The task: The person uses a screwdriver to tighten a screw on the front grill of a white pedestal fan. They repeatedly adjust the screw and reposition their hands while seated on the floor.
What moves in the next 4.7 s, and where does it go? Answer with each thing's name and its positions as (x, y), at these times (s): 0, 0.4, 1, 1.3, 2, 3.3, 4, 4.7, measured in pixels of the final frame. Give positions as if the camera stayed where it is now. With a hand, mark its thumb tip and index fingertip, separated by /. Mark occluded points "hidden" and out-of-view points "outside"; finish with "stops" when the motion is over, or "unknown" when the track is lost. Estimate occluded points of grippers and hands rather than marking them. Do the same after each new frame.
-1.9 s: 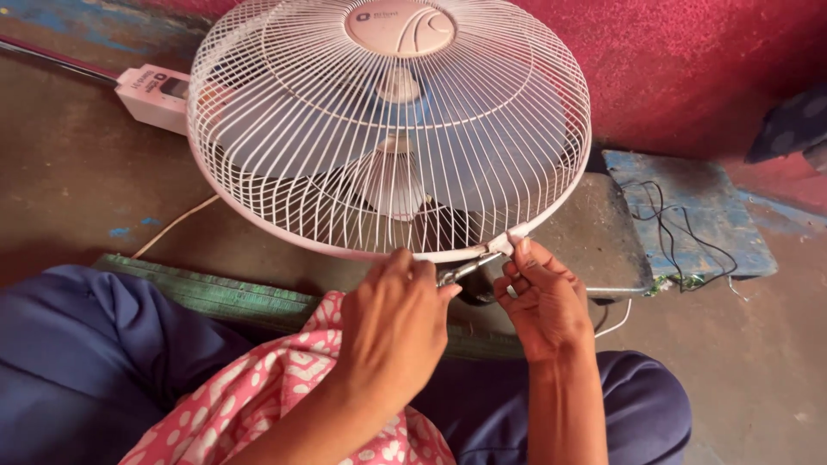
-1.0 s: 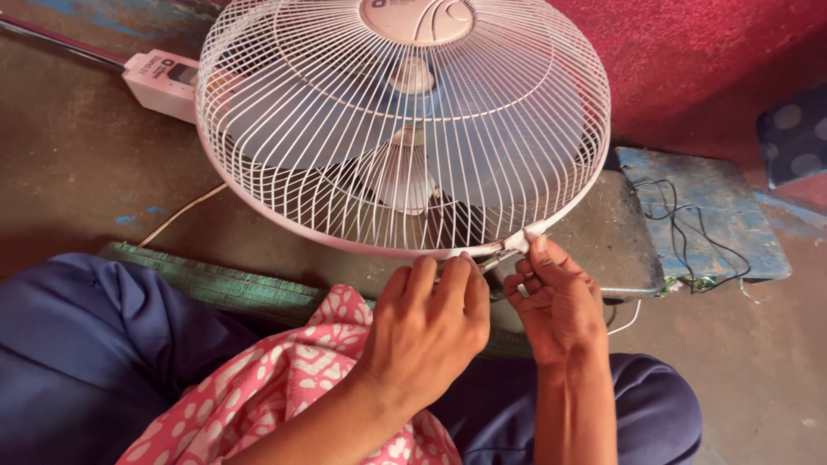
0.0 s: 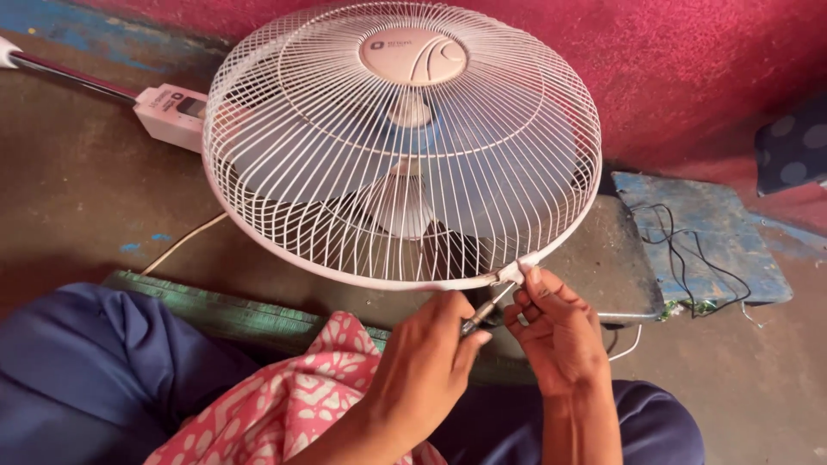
clear-handled screwdriver: (474, 319) (488, 320) (496, 298) (471, 317) (477, 324) (472, 310) (471, 316) (503, 306)
left hand: (482, 331)/(470, 317) (487, 331)/(498, 318) (472, 335)/(469, 303) (468, 333)/(470, 305) (476, 340)/(488, 305) (474, 324)/(448, 328) (460, 337)/(459, 310) (475, 336)/(467, 294)

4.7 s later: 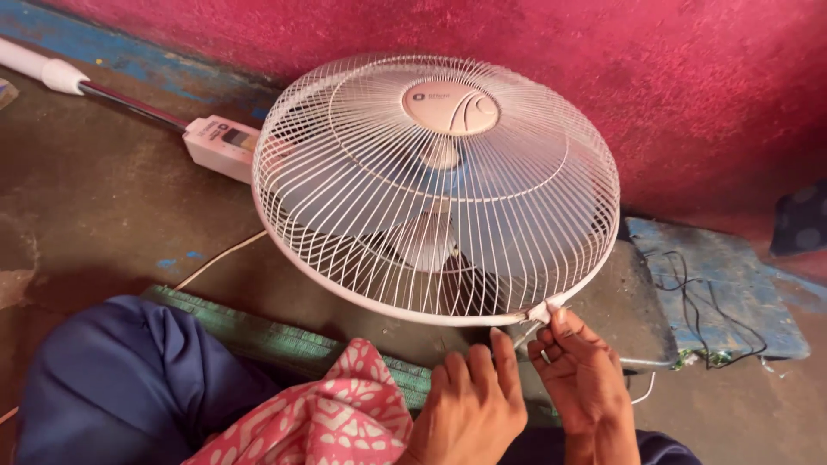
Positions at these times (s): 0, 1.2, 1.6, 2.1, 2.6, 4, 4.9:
clear-handled screwdriver: (519, 342) (485, 384) (509, 338) (475, 371) (495, 343) (479, 372) (481, 373)
left hand: (492, 370)/(486, 328) (491, 355)/(515, 367) (487, 381)/(494, 335) (486, 345)/(499, 358) (494, 360)/(488, 338) (506, 349)/(520, 330) (507, 354)/(517, 348)
right hand: (562, 317)/(547, 309) (556, 313)/(539, 309) (556, 313)/(544, 305) (551, 311)/(539, 307) (553, 311)/(542, 309) (553, 305)/(547, 308) (549, 303)/(544, 305)

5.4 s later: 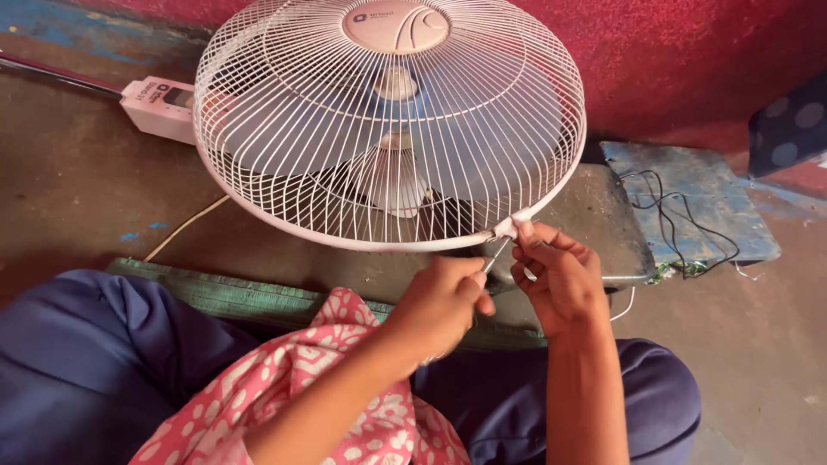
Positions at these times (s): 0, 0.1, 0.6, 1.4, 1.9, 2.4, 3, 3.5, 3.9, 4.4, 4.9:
white pedestal fan: (390, 114) (391, 115) (395, 105) (407, 123) (356, 114) (309, 103) (299, 106) (312, 90) (314, 107) (356, 81) (379, 76)
clear-handled screwdriver: (474, 283) (460, 310) (495, 261) (221, 188) (140, 159) (526, 194) (477, 237) (459, 253) (457, 256) hidden hidden
left hand: (483, 281)/(489, 287) (485, 271)/(501, 280) (491, 282)/(492, 254) (280, 181)/(245, 192) (173, 139)/(161, 151) (536, 209)/(528, 194) (551, 211)/(546, 190) (466, 123)/(468, 77) (463, 151)/(462, 91) (507, 130)/(493, 79) (298, 22)/outside
right hand: (527, 230)/(520, 230) (528, 231)/(520, 230) (537, 230)/(526, 228) (608, 157)/(581, 144) (523, 161)/(532, 132) (489, 193)/(474, 163) (533, 231)/(530, 217) (463, 267)/(465, 250) (458, 262)/(460, 244) (522, 172)/(506, 175) (437, 62)/(434, 18)

